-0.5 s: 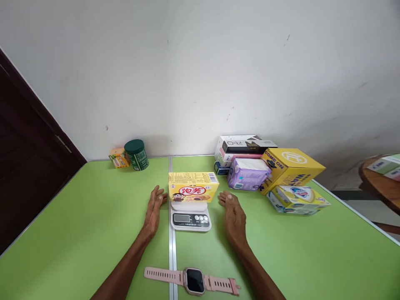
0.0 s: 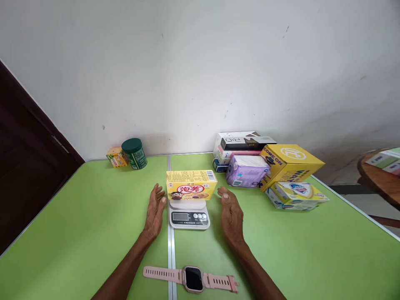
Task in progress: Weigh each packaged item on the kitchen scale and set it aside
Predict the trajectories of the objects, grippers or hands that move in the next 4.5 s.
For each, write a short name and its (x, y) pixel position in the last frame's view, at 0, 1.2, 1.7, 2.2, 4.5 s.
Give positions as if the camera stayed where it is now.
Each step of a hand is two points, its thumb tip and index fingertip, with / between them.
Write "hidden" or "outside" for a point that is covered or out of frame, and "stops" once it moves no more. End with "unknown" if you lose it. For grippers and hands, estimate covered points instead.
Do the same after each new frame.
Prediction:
yellow snack box: (191, 186) (113, 172) (109, 168) stops
left hand: (163, 196)/(157, 184) (118, 181)/(104, 179) (114, 177)/(97, 178) (113, 185)/(106, 185) (156, 188)/(155, 182)
right hand: (226, 194)/(218, 188) (119, 180)/(129, 171) (107, 184)/(121, 168) (325, 196)/(324, 187) (222, 186)/(212, 185)

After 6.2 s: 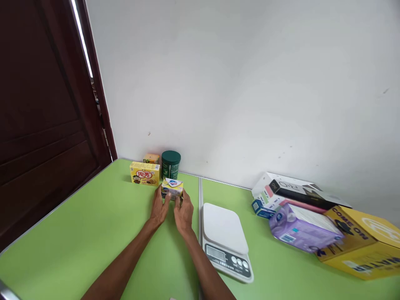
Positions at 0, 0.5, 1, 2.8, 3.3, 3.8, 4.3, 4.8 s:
yellow WATER box: (362, 243) (362, 243) (362, 243) (362, 243) (351, 244) outside (246, 216) (229, 209)
left hand: (171, 191)/(166, 184) (161, 170)/(147, 161) (155, 174)/(146, 163) (353, 286)/(324, 250) unknown
right hand: (179, 195)/(179, 188) (174, 193)/(177, 187) (170, 184)/(173, 184) outside/(380, 272) outside/(366, 249) outside (285, 218)/(251, 216) (247, 206)/(232, 208)

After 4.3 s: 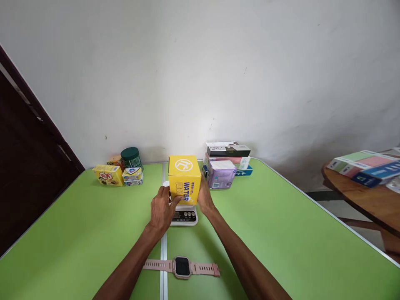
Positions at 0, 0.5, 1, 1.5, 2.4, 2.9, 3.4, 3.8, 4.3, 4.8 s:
yellow WATER box: (184, 179) (178, 179) (178, 179) (178, 179) (181, 177) (105, 188) (95, 183) stops
left hand: (180, 193)/(174, 194) (172, 192)/(167, 191) (154, 193)/(159, 195) (156, 196)/(158, 196) unknown
right hand: (198, 171)/(186, 178) (184, 172)/(179, 178) (210, 187)/(203, 184) (210, 187)/(200, 187) (183, 181)/(180, 178) (103, 193)/(109, 181) (93, 189)/(101, 177) (162, 188)/(162, 176) (240, 175)/(234, 170) (227, 178)/(221, 171)

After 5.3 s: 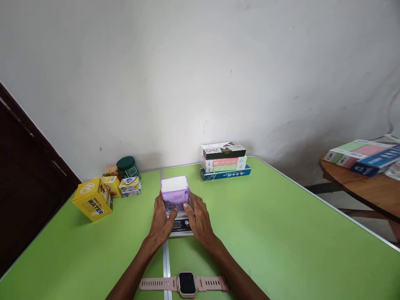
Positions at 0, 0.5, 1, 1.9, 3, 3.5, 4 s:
purple tissue pack: (176, 193) (175, 194) (175, 194) (123, 202) (119, 197) stops
left hand: (174, 208)/(169, 193) (151, 206)/(148, 199) (154, 210)/(149, 199) (123, 216)/(114, 207) (159, 190)/(153, 179) (209, 147)/(196, 150) (206, 142)/(215, 144)
right hand: (186, 203)/(183, 190) (204, 195)/(201, 192) (205, 196)/(199, 192) unknown

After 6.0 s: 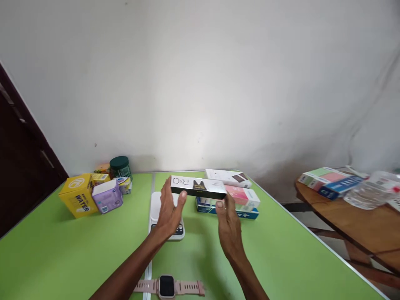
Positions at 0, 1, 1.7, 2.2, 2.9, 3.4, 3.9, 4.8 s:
slim black and white box: (198, 187) (168, 209) (109, 219) (85, 221) (77, 218) stops
pink toothpaste box: (236, 196) (236, 196) (236, 196) (236, 196) (236, 196) (236, 196) (229, 192) (162, 207)
left hand: (182, 191)/(170, 178) (149, 216)/(144, 202) (99, 228)/(87, 218) (77, 226)/(66, 219) (74, 221)/(46, 214) (203, 209)/(188, 191) unknown

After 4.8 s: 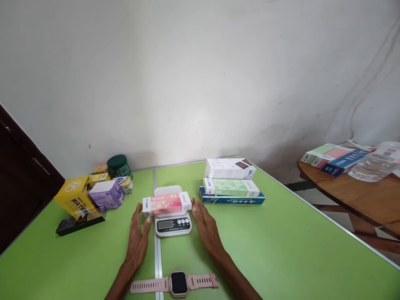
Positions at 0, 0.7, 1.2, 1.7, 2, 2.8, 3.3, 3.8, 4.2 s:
pink toothpaste box: (166, 203) (169, 205) (108, 217) (72, 221) stops
light green toothpaste box: (231, 187) (231, 187) (231, 187) (231, 187) (231, 187) (230, 185) (218, 186) (169, 200) (170, 201)
left hand: (147, 216)/(139, 204) (147, 219)/(141, 205) (83, 235)/(80, 226) (59, 230)/(45, 228) (59, 233)/(29, 239) (220, 192)/(201, 181) (208, 196)/(188, 180) (154, 209)/(145, 199) (143, 212)/(137, 205)
right hand: (194, 208)/(192, 199) (192, 212)/(191, 203) (128, 224)/(135, 206) (82, 225)/(92, 209) (99, 240)/(107, 214) (261, 195)/(257, 186) (255, 204)/(250, 189) (194, 211)/(193, 197) (203, 202)/(197, 199)

